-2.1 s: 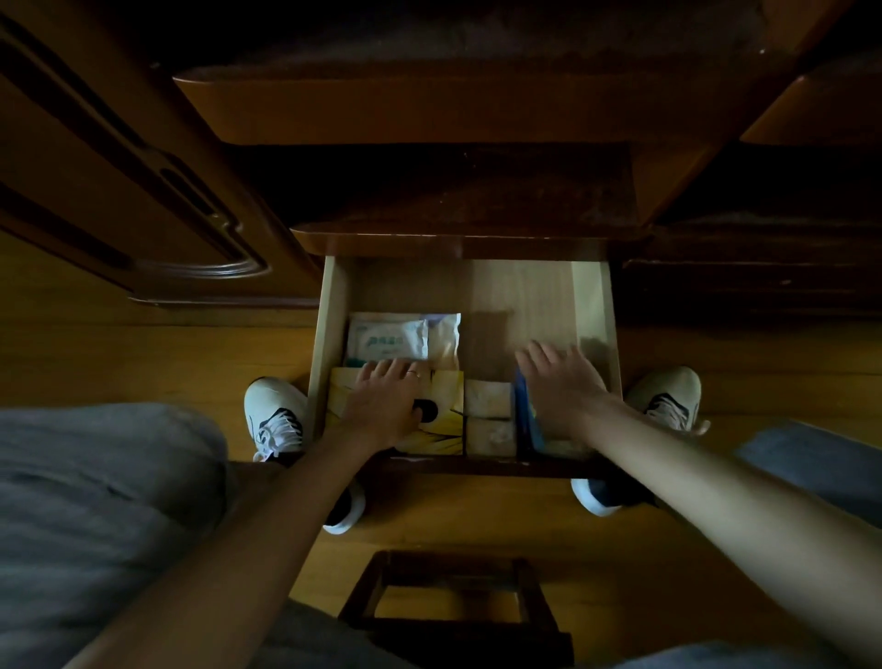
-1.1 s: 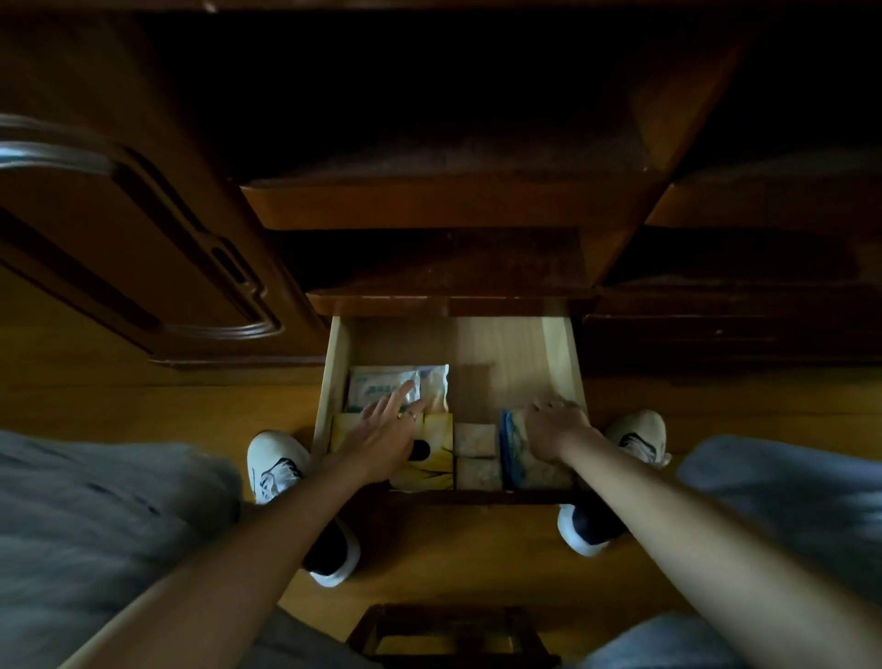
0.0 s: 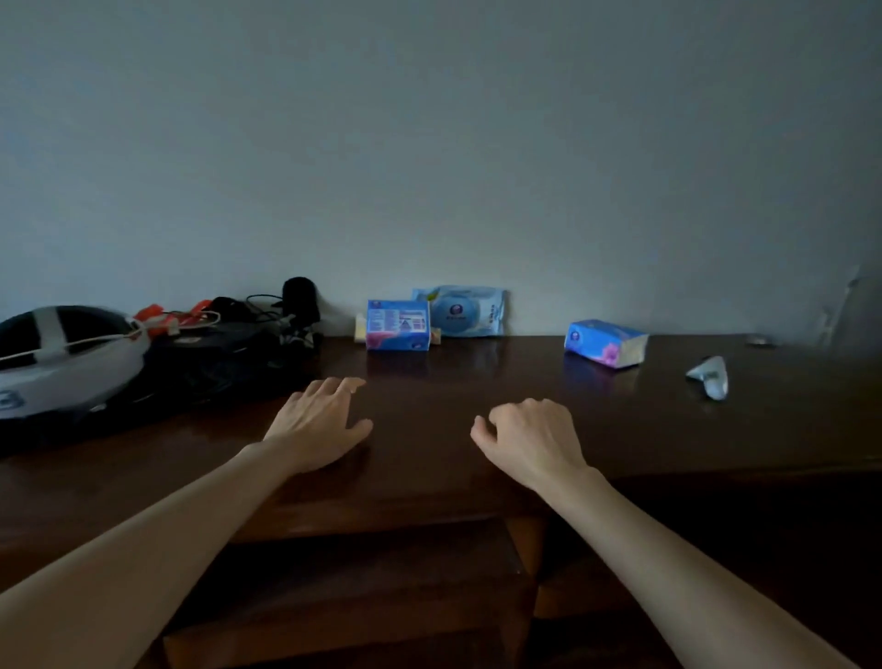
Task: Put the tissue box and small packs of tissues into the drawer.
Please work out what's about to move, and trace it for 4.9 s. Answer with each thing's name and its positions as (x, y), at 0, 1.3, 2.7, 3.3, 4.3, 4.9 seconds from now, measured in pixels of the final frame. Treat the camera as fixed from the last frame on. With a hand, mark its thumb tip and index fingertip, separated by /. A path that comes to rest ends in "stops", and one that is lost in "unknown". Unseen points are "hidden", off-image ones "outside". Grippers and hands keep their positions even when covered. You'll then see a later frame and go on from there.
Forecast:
blue tissue pack: (398, 326) (346, 356) (344, 353) (350, 395) outside outside
small cream pocket tissue packs: (361, 328) (372, 324) (380, 360) (385, 423) outside outside
left hand: (373, 419)/(360, 375) (350, 389)/(323, 318) (354, 380)/(321, 317) (374, 427)/(324, 352) outside outside
right hand: (477, 418)/(511, 448) (364, 347)/(372, 330) (377, 354)/(373, 350) (394, 435)/(405, 411) outside outside

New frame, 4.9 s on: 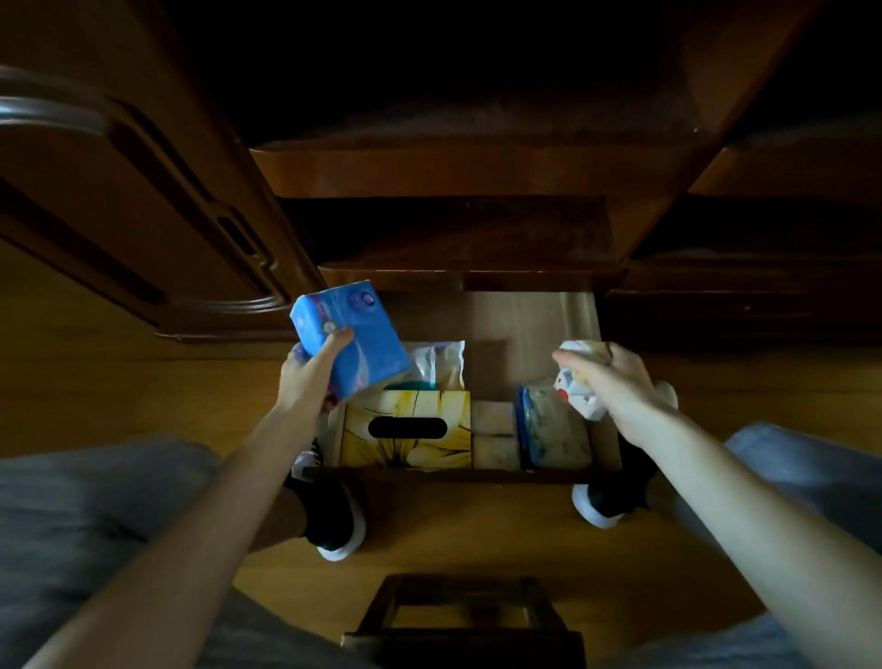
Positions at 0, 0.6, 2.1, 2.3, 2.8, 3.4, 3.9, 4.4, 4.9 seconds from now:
blue tissue pack: (351, 341) (538, 333) (544, 337) stops
small cream pocket tissue packs: (582, 379) (667, 382) (472, 417) (484, 412) (483, 351) (478, 380) (478, 383) (495, 356) (494, 442)
left hand: (350, 332)/(334, 341) (535, 320)/(503, 323) (454, 403)/(461, 390) (465, 403)/(477, 378) (408, 393)/(409, 375) (416, 424)/(417, 387) (419, 432)/(417, 387) stops
right hand: (555, 353)/(564, 361) (614, 359)/(626, 364) (471, 412)/(475, 359) (488, 401)/(487, 358) (497, 360)/(494, 333) (492, 376)/(484, 372) (474, 380)/(481, 370) (491, 360)/(501, 341) (487, 435)/(489, 428)

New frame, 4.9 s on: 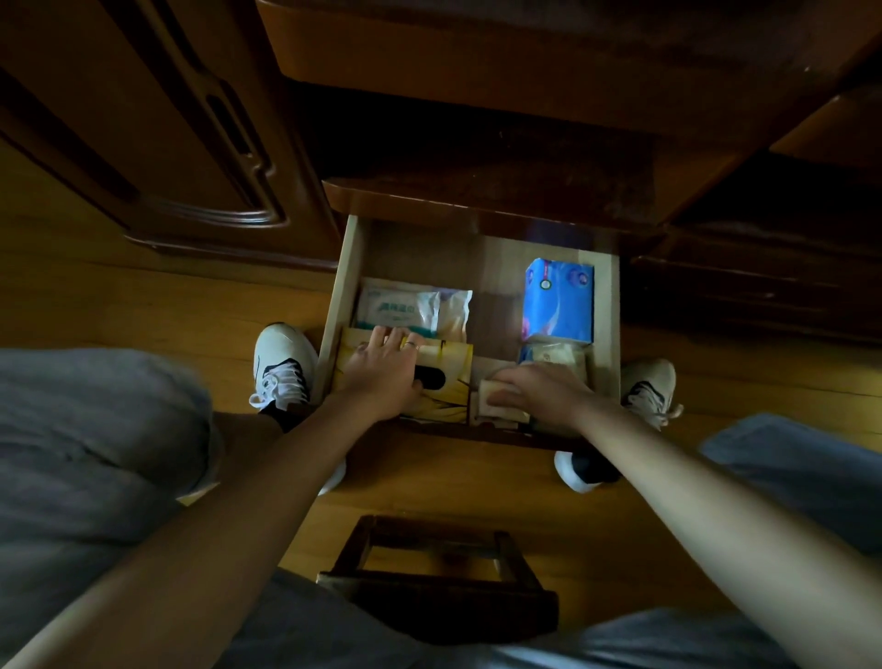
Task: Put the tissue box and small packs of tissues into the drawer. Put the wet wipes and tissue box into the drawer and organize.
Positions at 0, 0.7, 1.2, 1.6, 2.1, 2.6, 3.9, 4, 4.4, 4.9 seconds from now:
left hand: (423, 378)/(417, 334) (406, 371)/(418, 332) (440, 351)/(452, 311) unknown
right hand: (488, 393)/(489, 385) (484, 364)/(492, 360) (567, 283)/(553, 263) outside outside outside outside outside outside outside

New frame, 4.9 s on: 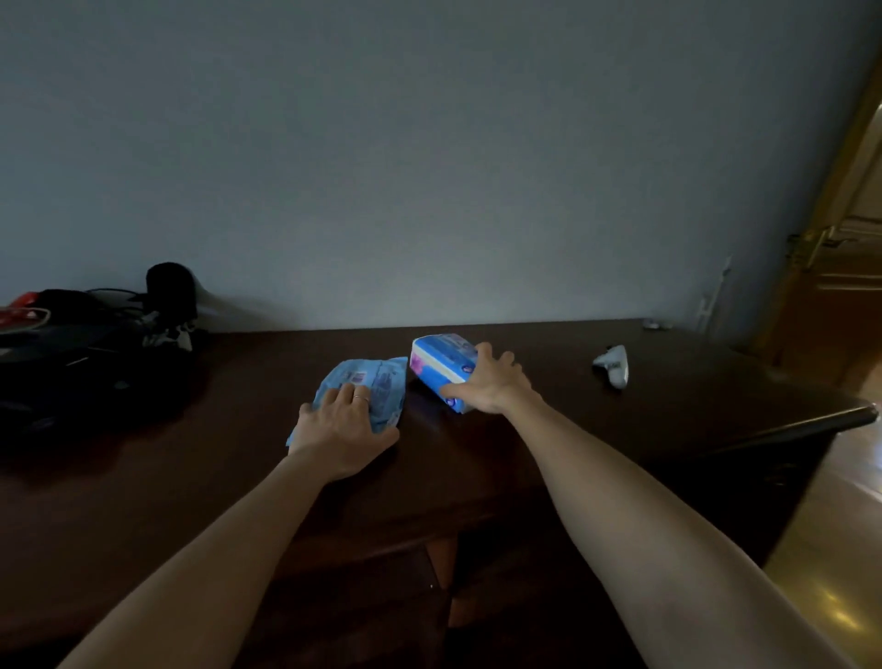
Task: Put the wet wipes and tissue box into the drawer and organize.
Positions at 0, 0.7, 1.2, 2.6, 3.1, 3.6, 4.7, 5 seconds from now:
blue tissue pack: (449, 370) (379, 636) outside outside stops
light blue wet wipes pack: (357, 399) outside outside outside outside outside outside outside
left hand: (399, 430)/(367, 397) outside outside outside outside outside outside outside
right hand: (441, 393)/(482, 350) outside/(446, 604) outside outside outside outside outside outside

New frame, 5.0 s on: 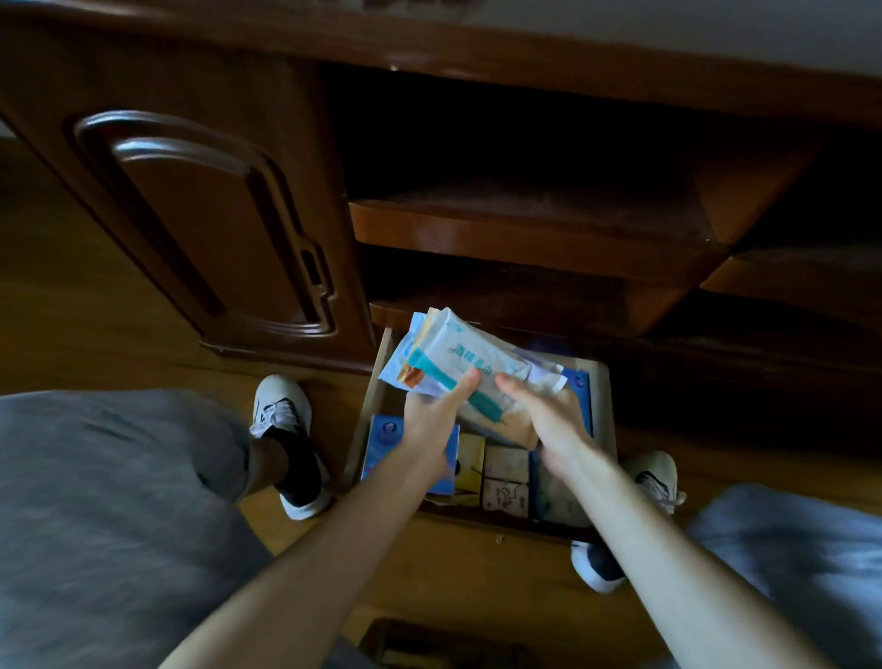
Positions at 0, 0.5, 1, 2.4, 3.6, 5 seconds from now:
blue tissue pack: (408, 454) (408, 454) (408, 454) (408, 454) (467, 379) (487, 384)
light blue wet wipes pack: (409, 356) hidden hidden (495, 399) stops
stack of white and teal wet wipes packs: (480, 375) (449, 385) (447, 390) (443, 384) stops
left hand: (477, 377)/(462, 370) (375, 384)/(347, 367) (421, 381)/(431, 364) (410, 384)/(405, 374) (470, 377)/(445, 389) (483, 364)/(464, 374)
right hand: (492, 378)/(501, 378) (454, 388)/(468, 388) (439, 404)/(477, 396) (416, 518)/(413, 416) (535, 421)/(573, 384) (510, 362)/(525, 357)

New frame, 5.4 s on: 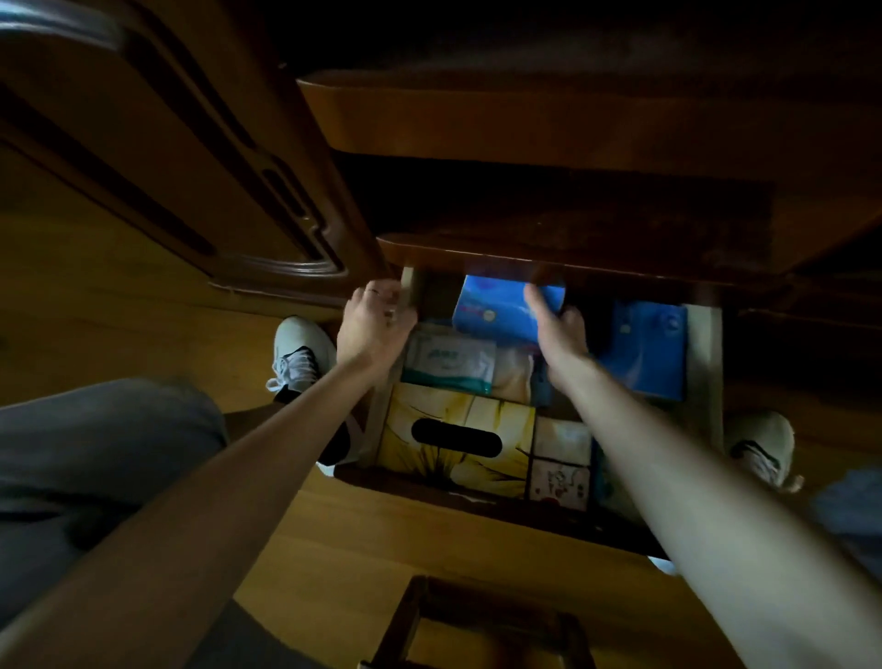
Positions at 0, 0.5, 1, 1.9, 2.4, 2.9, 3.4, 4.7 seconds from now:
blue tissue pack: (644, 350) (644, 350) (644, 343) (553, 311) (559, 326) (559, 326) hidden hidden
blue tissue pack: (507, 309) (466, 302) (466, 298) (466, 298) (466, 298) (466, 298) hidden hidden
wooden drawer: (546, 410) (546, 410) (546, 410) (546, 410) (546, 410) (543, 401) (553, 335) (552, 307)
left hand: (410, 307)/(399, 290) (407, 345)/(396, 289) (478, 358)/(482, 323) (431, 380)/(435, 344) (475, 509)/(462, 439) (445, 483)/(467, 477) (470, 419)/(459, 363) (474, 301)/(429, 278)
right hand: (528, 289)/(535, 302) (479, 280)/(506, 296) (604, 376)/(675, 331) (574, 344)/(539, 298) (594, 442)/(591, 427) (658, 524)/(625, 493) (655, 455)/(664, 407) (629, 336)/(695, 311)

